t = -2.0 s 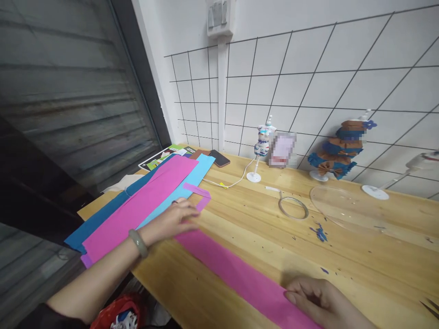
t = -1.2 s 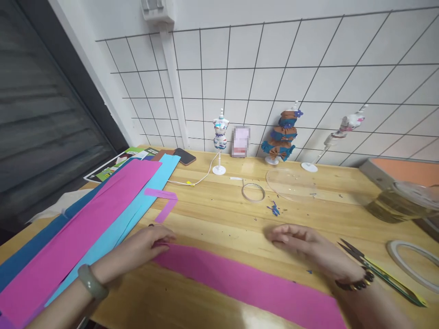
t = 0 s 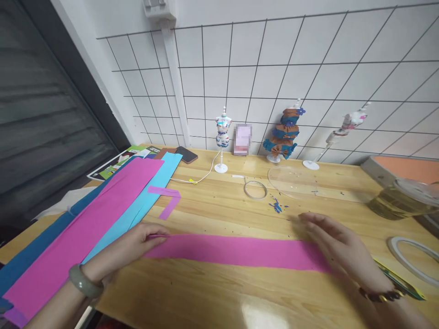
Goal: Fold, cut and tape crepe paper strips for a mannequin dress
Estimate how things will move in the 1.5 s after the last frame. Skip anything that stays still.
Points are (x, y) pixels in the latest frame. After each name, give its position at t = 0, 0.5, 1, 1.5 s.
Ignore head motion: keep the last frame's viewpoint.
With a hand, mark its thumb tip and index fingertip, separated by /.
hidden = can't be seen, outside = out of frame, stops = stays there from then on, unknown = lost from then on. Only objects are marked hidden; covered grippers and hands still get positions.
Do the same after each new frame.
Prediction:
pink crepe paper strip: (244, 251) (243, 242) (247, 237) (255, 238)
left hand: (170, 237)/(172, 242) (177, 225)/(182, 212) (188, 215)/(188, 196) (221, 264)/(223, 225)

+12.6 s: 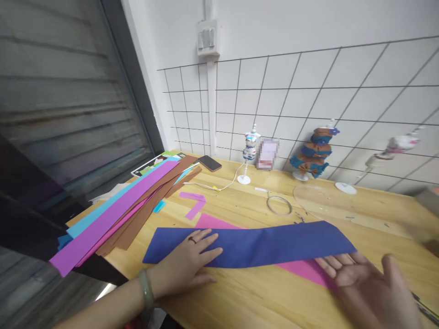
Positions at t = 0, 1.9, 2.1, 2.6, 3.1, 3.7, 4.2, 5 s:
navy blue crepe paper strip: (250, 247) (247, 261) (242, 263) (236, 264) stops
left hand: (214, 280)/(224, 250) (173, 247)/(186, 245) (174, 255)/(190, 237) (200, 248)/(206, 228) (200, 248)/(200, 233) (203, 247)/(198, 233) (200, 244)/(196, 237) (181, 242)/(188, 247)

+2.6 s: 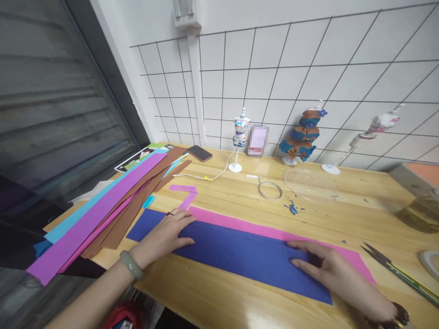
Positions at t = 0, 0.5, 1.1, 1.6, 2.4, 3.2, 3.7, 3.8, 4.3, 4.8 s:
left hand: (193, 240)/(198, 220) (192, 240)/(191, 225) (196, 239)/(189, 225) (192, 236)/(188, 229) (172, 236)/(180, 240) (170, 238)/(179, 240) (169, 237)/(180, 238) (171, 239)/(181, 237) (187, 240)/(193, 227) (203, 245)/(206, 225)
right hand: (293, 260)/(285, 246) (295, 267)/(290, 265) (295, 267)/(287, 261) (296, 267)/(286, 258) (297, 270)/(288, 265) (300, 252)/(293, 244) (293, 258)/(288, 248) (293, 258)/(287, 246) (293, 251)/(287, 241) (296, 244)/(291, 239)

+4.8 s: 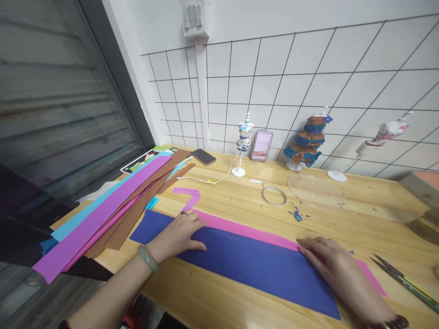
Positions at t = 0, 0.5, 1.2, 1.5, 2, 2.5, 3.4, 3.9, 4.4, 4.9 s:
pink crepe paper strip: (269, 238) (270, 235) (269, 219) (260, 217) (263, 230) (261, 229) (256, 219) (258, 218) (260, 221) (255, 222)
left hand: (205, 249)/(209, 229) (212, 222)/(213, 209) (210, 198)/(210, 190) (203, 194)/(200, 185) (203, 206)/(204, 195) (204, 205)/(206, 195) (200, 189)/(198, 178) (200, 186)/(200, 192) stops
right hand: (301, 253)/(297, 247) (310, 247)/(308, 245) (329, 243)/(329, 234) (338, 242)/(337, 237) (327, 233)/(324, 226) unknown

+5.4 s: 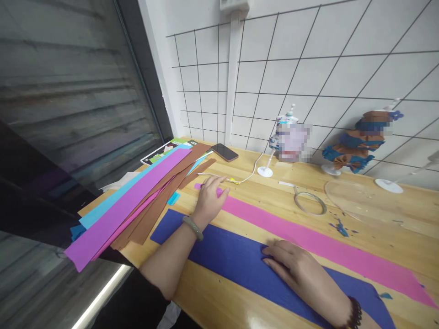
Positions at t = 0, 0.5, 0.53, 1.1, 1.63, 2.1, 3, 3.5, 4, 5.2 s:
pink crepe paper strip: (298, 235) (298, 224) stops
navy blue crepe paper strip: (255, 267) (253, 264) (253, 264) (272, 232) (273, 236) stops
left hand: (228, 190)/(229, 180) (250, 253)/(250, 238) (249, 254)/(249, 237) (249, 220)/(256, 206) (250, 226)/(252, 213) (250, 225)/(250, 221) (240, 219)/(243, 224) (237, 218)/(241, 224) (237, 216)/(241, 222) (224, 205)/(229, 210)
right hand: (268, 260)/(261, 255) (267, 259)/(261, 246) (267, 259)/(262, 245) (288, 237)/(284, 225) (289, 237)/(287, 233) (299, 248)/(293, 246) (378, 310)/(355, 284) (374, 309)/(356, 286) (377, 309)/(357, 286) (375, 305)/(358, 282)

